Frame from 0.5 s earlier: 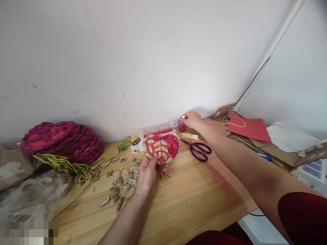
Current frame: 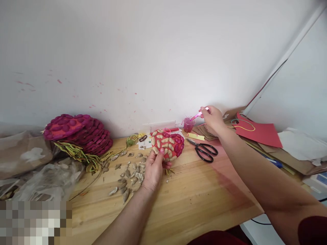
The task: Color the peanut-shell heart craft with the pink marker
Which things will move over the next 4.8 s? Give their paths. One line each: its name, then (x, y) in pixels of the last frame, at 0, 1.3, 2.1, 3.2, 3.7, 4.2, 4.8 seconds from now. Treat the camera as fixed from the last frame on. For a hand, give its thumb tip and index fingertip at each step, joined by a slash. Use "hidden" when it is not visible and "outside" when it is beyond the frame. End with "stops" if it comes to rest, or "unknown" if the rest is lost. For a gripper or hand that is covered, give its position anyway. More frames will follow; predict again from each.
peanut-shell heart craft: (167, 145) (179, 151) (177, 150) stops
pink and white marker: (199, 114) (199, 134) (203, 134) (201, 136) (200, 136) (200, 138) (198, 138)
left hand: (166, 147)/(164, 151) (176, 157)/(174, 162) (175, 156)/(174, 159) (170, 156)/(171, 158) (169, 155)/(170, 159) (171, 155)/(171, 161) (171, 154)/(170, 162)
right hand: (200, 108)/(198, 113) (197, 133)/(200, 135) (202, 131)/(204, 135) (201, 133)/(203, 136) (200, 134)/(203, 136) (198, 137)/(202, 138) (196, 138)/(199, 139)

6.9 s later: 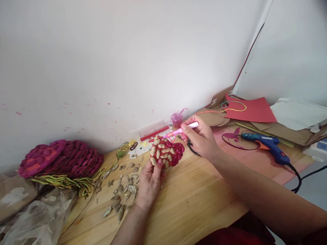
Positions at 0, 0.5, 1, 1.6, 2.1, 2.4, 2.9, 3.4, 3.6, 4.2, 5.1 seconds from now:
left hand: (161, 159)/(163, 164) (160, 158)/(163, 158) (159, 157)/(161, 156) (160, 157)/(161, 157) (159, 158)/(162, 157) (159, 158)/(162, 156) (157, 157)/(160, 157) stops

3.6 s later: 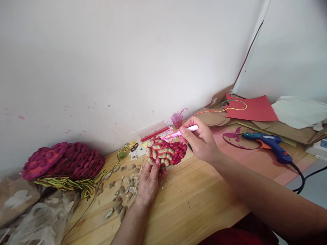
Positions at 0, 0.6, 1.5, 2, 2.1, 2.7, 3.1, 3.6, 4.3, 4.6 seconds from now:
peanut-shell heart craft: (166, 152) (166, 152) (167, 154) (165, 154) (166, 154) (167, 159) (169, 163) (169, 164) (169, 165) (167, 163)
pink and white marker: (181, 133) (181, 132) (181, 133) (179, 135) (177, 135) (174, 140) (172, 144) (171, 145) (171, 145) (172, 143)
left hand: (159, 159)/(162, 160) (159, 159)/(161, 160) (159, 159)/(161, 160) (160, 158)/(160, 162) (160, 158)/(161, 163) (171, 165)/(164, 156) (167, 163)/(167, 163) (166, 161)/(167, 163) (165, 161)/(167, 161) (163, 160)/(165, 161)
right hand: (180, 127)/(184, 132) (180, 127)/(185, 132) (180, 130)/(184, 133) (178, 133)/(181, 135) (177, 133)/(180, 135) (172, 138)/(177, 139) (169, 143)/(174, 144) (169, 144)/(174, 144) (169, 144)/(173, 145) (171, 142)/(174, 142)

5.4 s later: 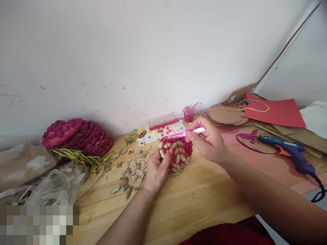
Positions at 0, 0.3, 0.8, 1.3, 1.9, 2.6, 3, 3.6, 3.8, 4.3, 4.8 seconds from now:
pink and white marker: (186, 133) (185, 135) (186, 134) (184, 137) (183, 140) (188, 134) stops
right hand: (186, 132)/(189, 134) (185, 134)/(187, 136) (186, 135)/(185, 134) (183, 139)/(185, 139) (182, 140)/(182, 139) (185, 137)/(186, 136) (186, 135)/(187, 135) stops

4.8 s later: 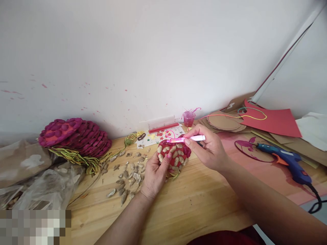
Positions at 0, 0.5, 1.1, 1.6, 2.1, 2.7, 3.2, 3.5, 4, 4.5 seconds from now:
peanut-shell heart craft: (174, 157) (171, 150) (171, 150) (170, 151) (171, 152) (170, 150) (173, 149) stops
pink and white marker: (186, 139) (200, 122) (192, 110) (190, 111) (189, 112) (194, 106) (189, 143) (190, 149) (189, 150) (191, 146)
left hand: (171, 153)/(171, 148) (169, 150)/(169, 150) (168, 152)/(168, 153) (168, 152)/(169, 154) (168, 151)/(168, 154) (167, 150)/(168, 150) (170, 153)/(172, 148) (171, 153)/(172, 149) (172, 155)/(173, 150) (172, 154)/(173, 147)
right hand: (187, 139)/(186, 139) (201, 120)/(203, 122) (189, 113)/(191, 112) (187, 112)/(190, 113) (186, 113)/(189, 114) (190, 105)/(192, 109) (188, 141)/(190, 142) (188, 151)/(189, 148) (186, 152)/(187, 148) (188, 147)/(189, 145)

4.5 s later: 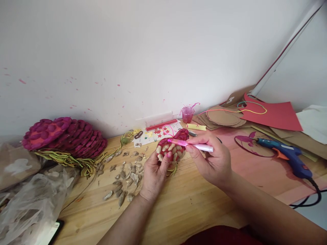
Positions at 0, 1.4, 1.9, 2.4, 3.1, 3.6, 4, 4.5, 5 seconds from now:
peanut-shell heart craft: (172, 147) (174, 150) (173, 149) (174, 150) (175, 153) (174, 154) (174, 155) stops
left hand: (170, 152)/(171, 145) (171, 154)/(171, 145) (170, 153)/(170, 148) (171, 154)/(171, 148) (173, 154)/(172, 151) stops
right hand: (187, 146)/(188, 144) (190, 143)/(191, 144) (190, 144)/(192, 142) (190, 144)/(192, 143) (191, 140)/(194, 142) (192, 140)/(195, 142) (192, 139)/(194, 143) (188, 143)/(191, 146) (188, 141)/(190, 142)

